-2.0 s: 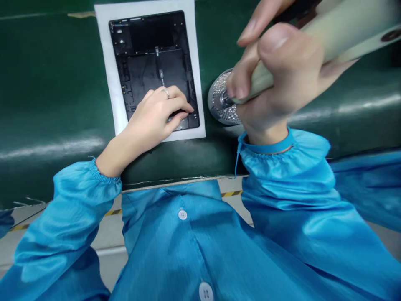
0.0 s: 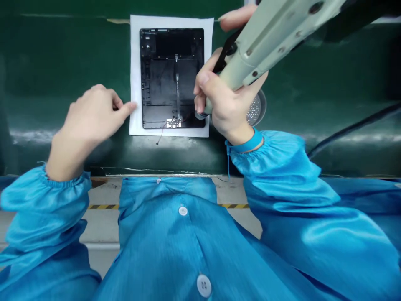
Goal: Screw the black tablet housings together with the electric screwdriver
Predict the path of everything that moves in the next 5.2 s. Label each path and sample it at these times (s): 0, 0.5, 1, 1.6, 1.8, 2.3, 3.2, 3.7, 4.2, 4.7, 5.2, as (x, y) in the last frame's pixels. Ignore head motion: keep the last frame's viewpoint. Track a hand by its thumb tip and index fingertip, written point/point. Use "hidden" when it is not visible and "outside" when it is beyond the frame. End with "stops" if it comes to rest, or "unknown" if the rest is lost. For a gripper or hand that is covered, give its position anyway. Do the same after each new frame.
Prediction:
pale green electric screwdriver: (266, 42) (346, 30) (343, 31) (335, 39) (346, 23) (363, 2) (361, 0) (364, 1) outside outside (334, 20)
black tablet housing on white sheet: (172, 79) (170, 82) (161, 68) (145, 57) (148, 53) (124, 16) outside stops
black tablet housing on white sheet: hidden outside outside outside outside outside outside (184, 61) (169, 78) (176, 70) (176, 70)
left hand: (139, 107)/(123, 117) (137, 114)/(125, 110) (130, 85)/(100, 52) (106, 66)/(92, 60) (116, 66)/(106, 52) unknown
right hand: (202, 76)/(226, 28) (303, 30)/outside (309, 39)/(301, 17) (311, 51)/(278, 33) (269, 49)/(282, 24) (264, 44)/(273, 27) (261, 47)/(272, 26) (256, 49)/(275, 23) (256, 47)/(264, 10) (278, 11)/outside (277, 43)/outside

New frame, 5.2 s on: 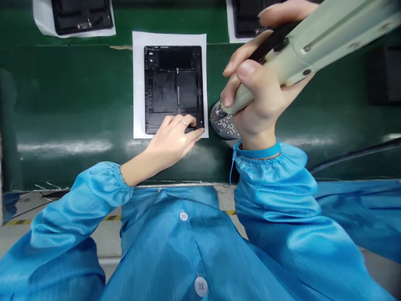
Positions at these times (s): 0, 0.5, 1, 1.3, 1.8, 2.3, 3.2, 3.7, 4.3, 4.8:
pale green electric screwdriver: (310, 48) (304, 51) (281, 65) (264, 76) (268, 79) (270, 80) (259, 84) (251, 87) (260, 73) (295, 65)
left hand: (196, 136)/(201, 131) (200, 137)/(208, 129) (196, 133)/(206, 130) (191, 132)/(204, 130) (189, 131)/(205, 127) (189, 131)/(206, 124) (184, 141)/(201, 134) (184, 142)/(205, 133) (180, 131)/(199, 130) (179, 130)/(197, 133)
right hand: (265, 67)/(258, 26) (238, 67)/(260, 32) (239, 63)/(255, 34) (238, 69)/(239, 47) (241, 72)/(230, 52) (238, 62)/(232, 47) (218, 77)/(238, 66) (215, 86)/(239, 67) (209, 83)/(229, 61) (248, 70)/(268, 41)

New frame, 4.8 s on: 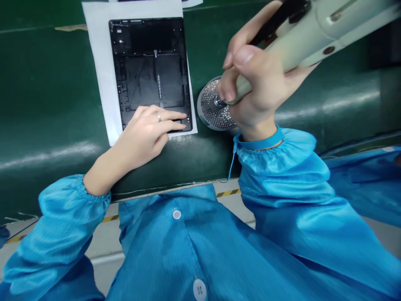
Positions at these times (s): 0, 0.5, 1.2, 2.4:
pale green electric screwdriver: (310, 38) (295, 45) (256, 55) (262, 23)
left hand: (164, 129)/(184, 130) (163, 130)/(186, 130) (164, 125)/(185, 118) (132, 129)/(116, 136)
right hand: (242, 50)/outside (231, 52)/(253, 14) (186, 72)/(204, 24) (165, 86)/(192, 36)

